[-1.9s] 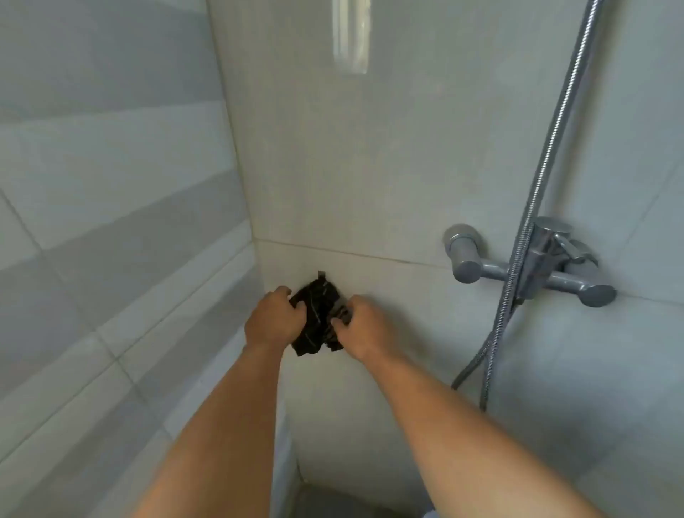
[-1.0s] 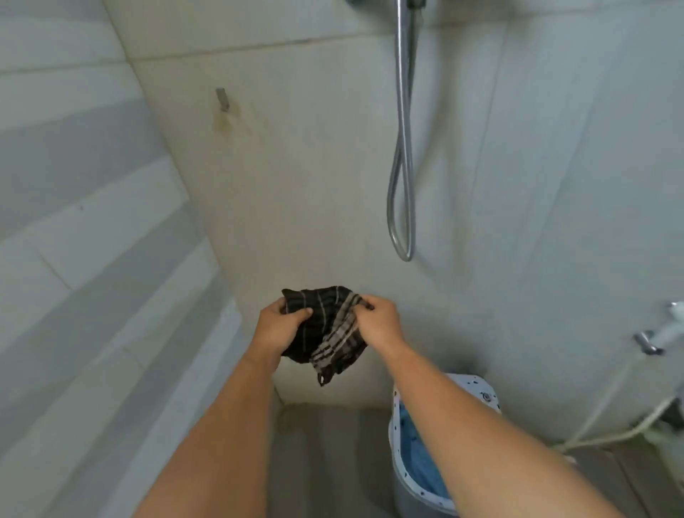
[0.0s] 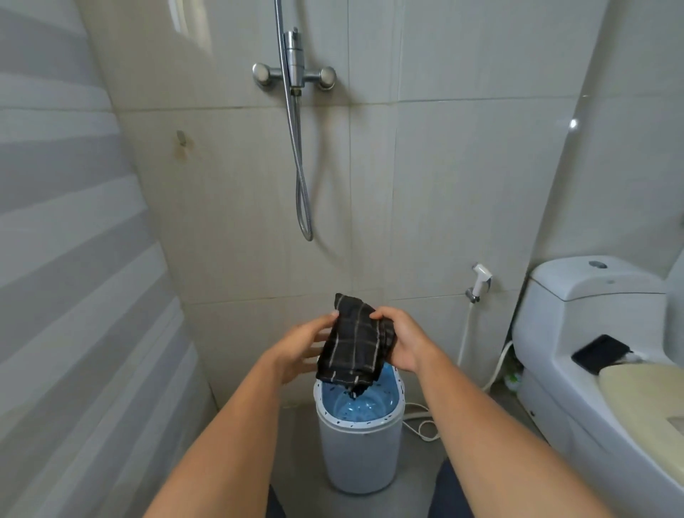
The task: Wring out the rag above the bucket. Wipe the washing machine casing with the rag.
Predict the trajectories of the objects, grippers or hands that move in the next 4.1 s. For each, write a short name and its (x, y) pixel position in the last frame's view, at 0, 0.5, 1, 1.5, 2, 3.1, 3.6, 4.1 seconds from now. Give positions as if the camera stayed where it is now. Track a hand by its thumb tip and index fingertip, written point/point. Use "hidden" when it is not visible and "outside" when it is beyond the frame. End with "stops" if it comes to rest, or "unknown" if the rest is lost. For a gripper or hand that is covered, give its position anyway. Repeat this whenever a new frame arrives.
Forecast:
dark plaid rag: (355, 344) (355, 348) (356, 355) (389, 408) (363, 395) (311, 360) (317, 352) (333, 358)
left hand: (342, 318)/(340, 329) (354, 322)/(337, 320) (360, 369)/(357, 356) (352, 378)/(354, 411) (316, 386)/(316, 400) (314, 394)/(319, 390) stops
right hand: (369, 320)/(361, 323) (363, 335)/(353, 338) (358, 343)/(363, 342) (387, 386)/(379, 398) (364, 392)/(361, 398) (317, 363)/(317, 359) (320, 352)/(324, 350) (338, 359)/(342, 359)

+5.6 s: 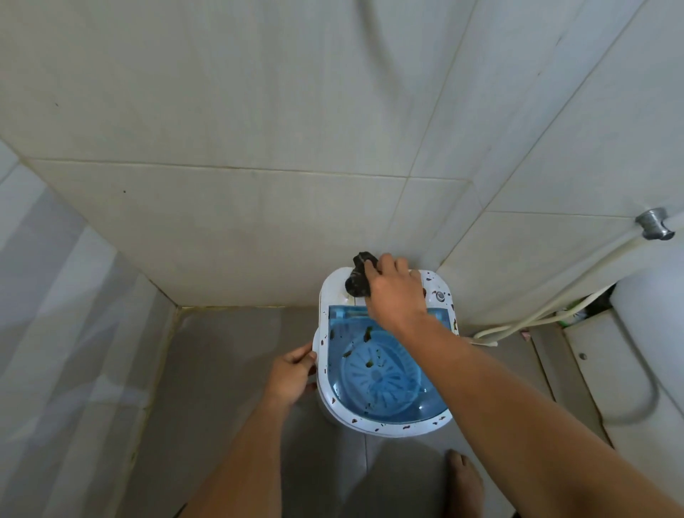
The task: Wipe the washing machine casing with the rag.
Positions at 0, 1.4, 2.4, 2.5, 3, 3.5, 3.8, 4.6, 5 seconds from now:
dark plaid rag: (360, 276) (350, 290) (360, 296) (364, 300) (337, 299) (333, 308) (421, 267) (426, 280) (424, 297)
left hand: (315, 355)/(320, 343) (314, 357)/(319, 356) stops
right hand: (371, 294)/(374, 265) (373, 323)/(354, 278) (382, 331)/(367, 288) (380, 324)/(370, 295) (352, 317)/(339, 290) (347, 319)/(333, 296) (431, 273)/(431, 249) (439, 284)/(430, 262) (446, 315)/(428, 285)

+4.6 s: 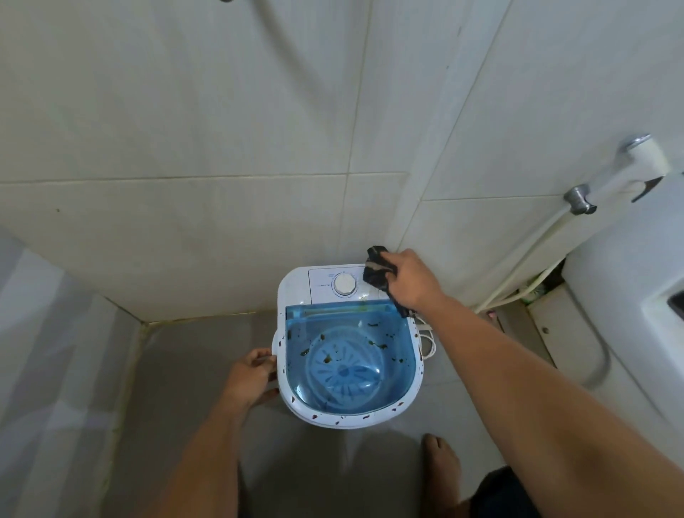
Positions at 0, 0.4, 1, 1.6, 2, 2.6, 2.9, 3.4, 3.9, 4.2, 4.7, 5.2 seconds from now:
dark plaid rag: (379, 272) (378, 289) (373, 278) (358, 313) (406, 286) (405, 287) (440, 308) (392, 296) (393, 297) (437, 299) (439, 345) (414, 319)
right hand: (391, 275)/(382, 254) (400, 304)/(381, 277) (388, 300)/(377, 270) (377, 327)/(356, 305) (419, 297)/(404, 279) (420, 307)/(403, 281) (432, 305)/(424, 288) (411, 313)/(387, 299) (412, 318)/(392, 292) (435, 298)/(430, 277) (452, 339)/(440, 318) (416, 317)/(411, 301)

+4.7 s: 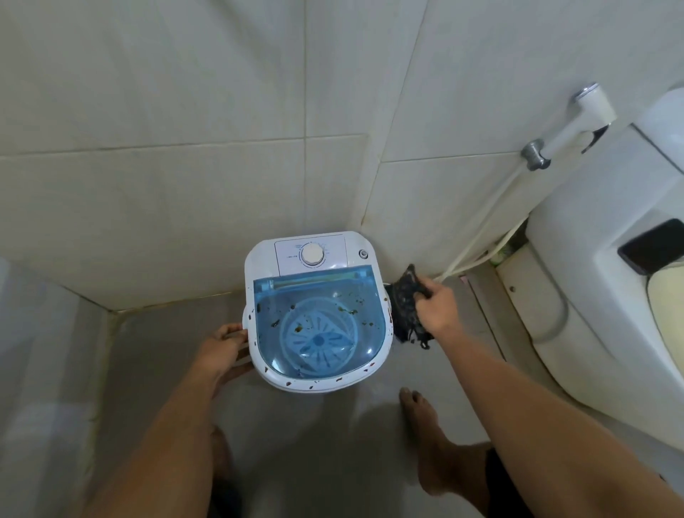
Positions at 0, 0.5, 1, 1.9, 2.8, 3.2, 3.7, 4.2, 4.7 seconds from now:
dark plaid rag: (408, 307) (382, 284) (406, 267) (378, 266) (392, 328) (380, 380) (298, 383) (305, 382) (286, 379)
left hand: (247, 335)/(251, 332) (246, 335)/(252, 332) (247, 334)/(254, 331) (246, 335)/(252, 331) (250, 333)/(253, 330) (247, 335)/(252, 329) (245, 336)/(251, 330) (247, 336)/(251, 330) (232, 322)/(252, 329)
right hand: (419, 300)/(408, 281) (384, 282)/(379, 267) (411, 247)/(398, 253) (378, 274)/(377, 244) (394, 324)/(391, 300) (381, 381)/(389, 352) (304, 396)/(299, 363) (324, 405)/(310, 372) (303, 398)/(291, 369)

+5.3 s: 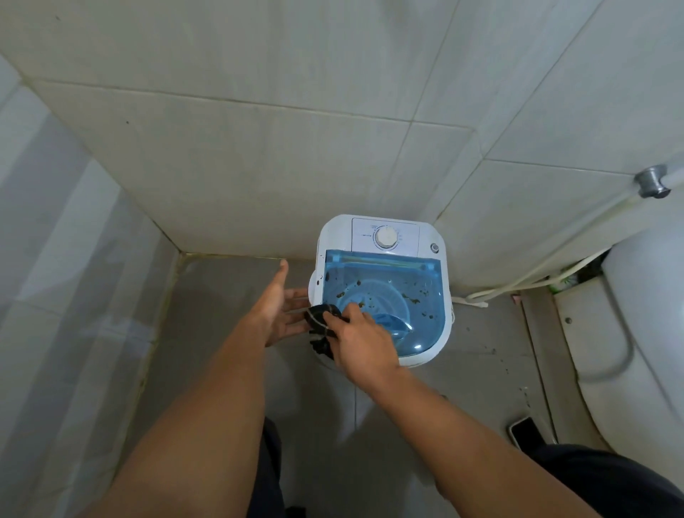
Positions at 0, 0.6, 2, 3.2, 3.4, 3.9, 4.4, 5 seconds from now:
dark plaid rag: (323, 326) (313, 255) (307, 290) (303, 312) (321, 220) (300, 334) (349, 212) (311, 250)
left hand: (290, 262)/(320, 297) (281, 253)/(319, 295) (277, 251)/(322, 293) (265, 256)/(312, 301) (249, 254)/(294, 292) (256, 262)/(302, 291) (311, 295)/(313, 294) (311, 295)/(316, 293)
right hand: (333, 339)/(328, 316) (320, 262)/(320, 247) (322, 303)/(317, 288) (323, 317)/(309, 301) (337, 236)/(330, 214) (309, 340)/(296, 325) (366, 223)/(362, 209) (338, 262)/(316, 239)

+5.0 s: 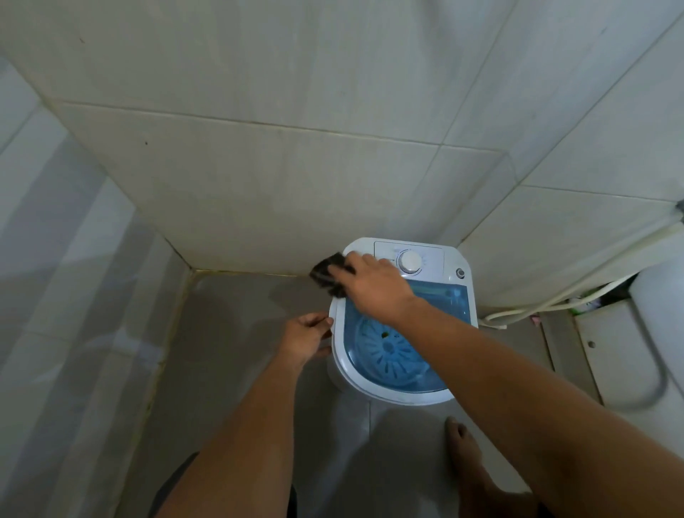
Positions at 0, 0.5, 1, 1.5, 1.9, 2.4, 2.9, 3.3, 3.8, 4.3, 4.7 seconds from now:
dark plaid rag: (331, 274) (376, 254) (358, 234) (359, 239) (346, 260) (355, 226) (347, 240) (333, 279) (336, 305) (369, 286) (366, 363)
left hand: (331, 322)/(335, 320) (331, 322)/(334, 318) (331, 321)/(334, 317) (331, 322)/(332, 318) (331, 322)/(335, 314) (332, 322)/(336, 311) (332, 323)/(338, 310) (332, 325)/(341, 312) (324, 339)/(339, 319) (325, 335)/(342, 308) (330, 330)/(343, 305)
right hand: (360, 288)/(337, 264) (395, 271)/(387, 239) (373, 250)/(368, 225) (367, 248)/(369, 232) (358, 259)/(353, 241) (365, 238)/(364, 218) (356, 244)/(353, 222) (345, 289)/(334, 267) (352, 318)/(337, 295) (384, 295)/(374, 269) (384, 381)/(366, 354)

